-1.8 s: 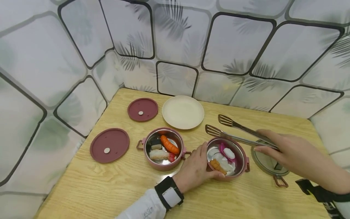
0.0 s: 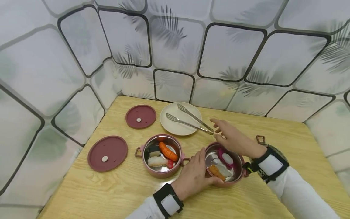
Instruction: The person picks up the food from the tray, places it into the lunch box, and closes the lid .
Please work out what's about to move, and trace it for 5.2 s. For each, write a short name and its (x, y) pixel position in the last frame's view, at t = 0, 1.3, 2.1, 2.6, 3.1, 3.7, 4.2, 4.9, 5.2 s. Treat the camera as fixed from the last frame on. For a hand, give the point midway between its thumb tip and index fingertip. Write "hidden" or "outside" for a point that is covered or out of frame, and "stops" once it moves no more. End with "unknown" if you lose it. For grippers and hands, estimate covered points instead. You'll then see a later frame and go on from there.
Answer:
maroon inner lid with white valve: (108, 153) (108, 153) (115, 147) (144, 141) (166, 153) (167, 152) (164, 152) stops
left hand: (213, 162) (113, 137) (120, 144) (149, 140) (170, 154) (172, 153) (168, 150) (169, 153) (169, 153)
right hand: (211, 127) (201, 179) (200, 181) (198, 183) (195, 185) (184, 178) (166, 141) (163, 140) (163, 140)

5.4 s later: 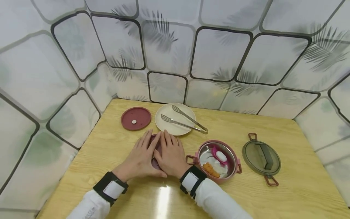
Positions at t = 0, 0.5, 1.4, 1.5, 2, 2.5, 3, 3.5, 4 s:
maroon inner lid with white valve: (136, 119) (136, 119) (136, 119) (136, 119) (136, 119) (136, 119) (139, 118) (135, 119) (145, 116)
left hand: (163, 153) (164, 153) (161, 154) (161, 154) (154, 142) (135, 116) (139, 119) (134, 120) (143, 117)
right hand: (157, 141) (159, 141) (159, 141) (160, 141) (160, 141) (161, 141) (162, 142) (162, 143) (175, 135)

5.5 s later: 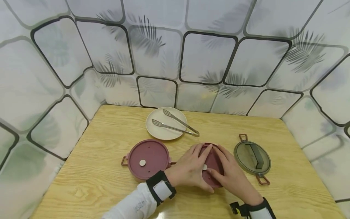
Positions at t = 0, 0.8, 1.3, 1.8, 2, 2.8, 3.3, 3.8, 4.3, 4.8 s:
right hand: (210, 157) (213, 151) (212, 151) (211, 148) (210, 147) (212, 148) (213, 147) (216, 153) (217, 165) (217, 166)

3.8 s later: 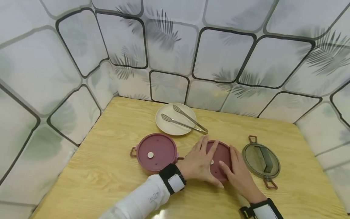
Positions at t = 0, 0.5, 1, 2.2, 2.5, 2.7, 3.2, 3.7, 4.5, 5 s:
maroon inner lid with white valve: (218, 161) (218, 161) (218, 162) (181, 146) (170, 147) (164, 145) (155, 143) (154, 143) (154, 144) (155, 146)
pink steel-lined lunch box tier: hidden (219, 169) (219, 170) (182, 158) (170, 159) (164, 158) (155, 159) (155, 164) (154, 165) (155, 168)
left hand: (219, 162) (217, 162) (217, 163) (180, 148) (168, 148) (163, 148) (154, 147) (142, 141) (136, 149) (137, 150)
right hand: (224, 152) (224, 165) (224, 165) (189, 149) (176, 149) (171, 148) (163, 145) (167, 149) (173, 149) (175, 151)

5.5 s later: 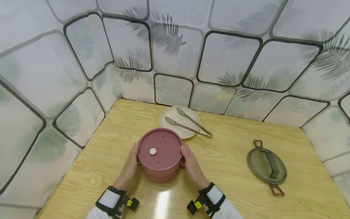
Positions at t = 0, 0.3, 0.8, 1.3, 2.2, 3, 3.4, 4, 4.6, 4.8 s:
left hand: (141, 138) (145, 138) (145, 138) (145, 138) (142, 143) (144, 140) (144, 139) (148, 134) (152, 130) (152, 131)

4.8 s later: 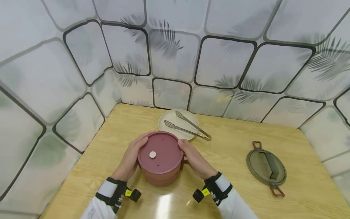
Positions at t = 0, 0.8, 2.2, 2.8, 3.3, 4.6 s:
smoky transparent lid with handle and clasps: (266, 167) (266, 167) (248, 147) (196, 145) (167, 152) (160, 152)
left hand: (151, 134) (150, 136) (139, 138) (136, 140) (138, 143) (135, 149)
right hand: (178, 142) (275, 154) (242, 146) (195, 147) (165, 157) (170, 150)

